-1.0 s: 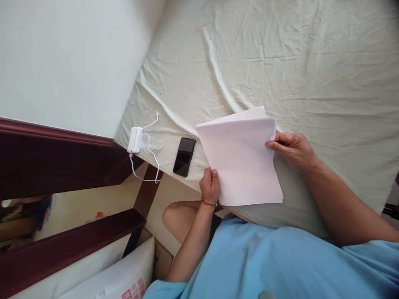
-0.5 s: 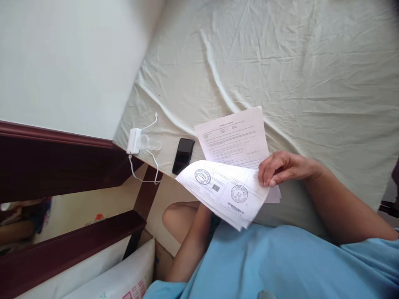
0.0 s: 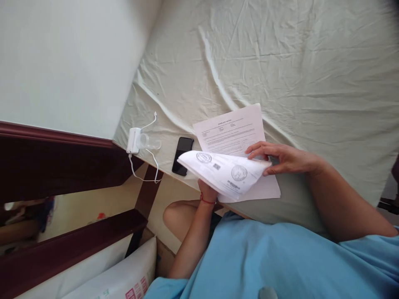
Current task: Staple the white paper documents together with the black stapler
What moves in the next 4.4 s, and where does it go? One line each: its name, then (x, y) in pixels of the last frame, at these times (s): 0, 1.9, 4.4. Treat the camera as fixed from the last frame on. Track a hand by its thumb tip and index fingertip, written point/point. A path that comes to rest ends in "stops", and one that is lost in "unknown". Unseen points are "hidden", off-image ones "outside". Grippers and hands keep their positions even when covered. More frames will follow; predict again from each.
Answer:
right hand: (265, 175)/(250, 160) (263, 136)/(272, 139) (265, 136)/(264, 129)

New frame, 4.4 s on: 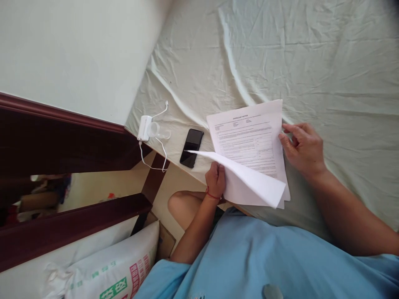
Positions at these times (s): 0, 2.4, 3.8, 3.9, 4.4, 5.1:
stack of white paper documents: (249, 154) (251, 154) (254, 158) (255, 157) (259, 159) (262, 183)
left hand: (223, 164)/(223, 168) (223, 163)/(223, 167) (230, 166)/(228, 169) (230, 165)/(229, 167) (230, 168)/(230, 160) (239, 168)/(248, 163)
right hand: (280, 136)/(280, 127) (285, 144)/(281, 146) (274, 138)/(287, 115) (275, 138)/(285, 117) (277, 146)/(272, 147) (263, 131)/(251, 113)

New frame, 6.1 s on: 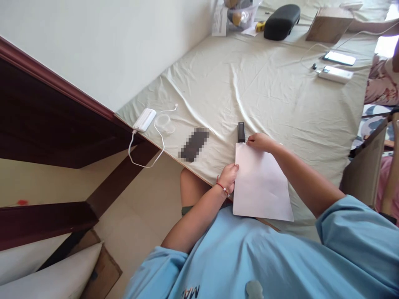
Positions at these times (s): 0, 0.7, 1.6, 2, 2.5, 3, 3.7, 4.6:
stack of white paper documents: (261, 180) (263, 180) (273, 173) (252, 161) (253, 157) (243, 161) (244, 160) (245, 158)
left hand: (244, 165)/(244, 166) (245, 166)/(244, 170) (252, 166)/(253, 173) (238, 153)/(242, 156) (224, 155)/(228, 160) (222, 168)/(219, 177) (220, 166)/(218, 172) (220, 166)/(218, 173)
right hand: (248, 143)/(249, 148) (252, 145)/(240, 137) (319, 154)/(319, 148) (282, 154)/(283, 152) (269, 154)/(267, 154) (268, 140)/(268, 144) (265, 138)/(270, 144) (271, 140)/(273, 141)

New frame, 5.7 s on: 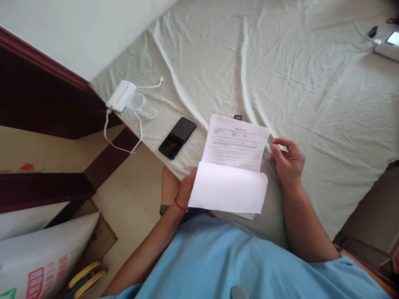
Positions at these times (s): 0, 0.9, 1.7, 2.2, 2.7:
left hand: (206, 177)/(206, 175) (203, 173)/(202, 179) (203, 172)/(199, 180) unknown
right hand: (271, 145)/(274, 143) (267, 148)/(271, 154) (274, 151)/(276, 153) (276, 218)/(266, 217) (268, 149)/(268, 150)

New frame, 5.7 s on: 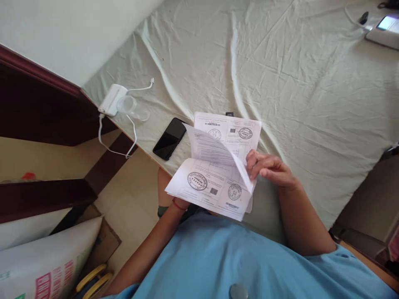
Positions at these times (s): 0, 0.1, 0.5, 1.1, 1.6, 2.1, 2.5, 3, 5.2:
right hand: (257, 173)/(251, 179) (257, 154)/(254, 158) (258, 147)/(264, 130) (256, 162)/(259, 160) (260, 144)/(261, 137) (257, 148)/(256, 147) (262, 180)/(257, 180) (256, 149)/(264, 147) (290, 144)/(273, 127)

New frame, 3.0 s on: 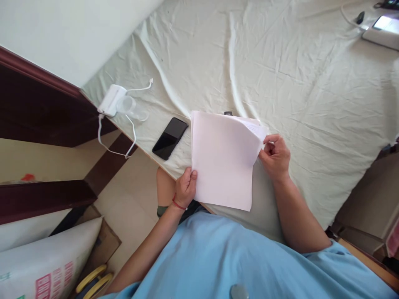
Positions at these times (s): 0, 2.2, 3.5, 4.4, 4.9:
stack of white paper documents: (224, 160) (219, 162) (242, 172) (242, 189) (238, 192)
left hand: (196, 171)/(192, 180) (196, 171)/(194, 168) (216, 148)/(218, 147) (214, 163)/(215, 167) (219, 158)/(217, 164)
right hand: (254, 147)/(262, 145) (287, 142)/(271, 126) (267, 138)/(260, 143) (260, 142)/(261, 129) (258, 144)/(252, 145)

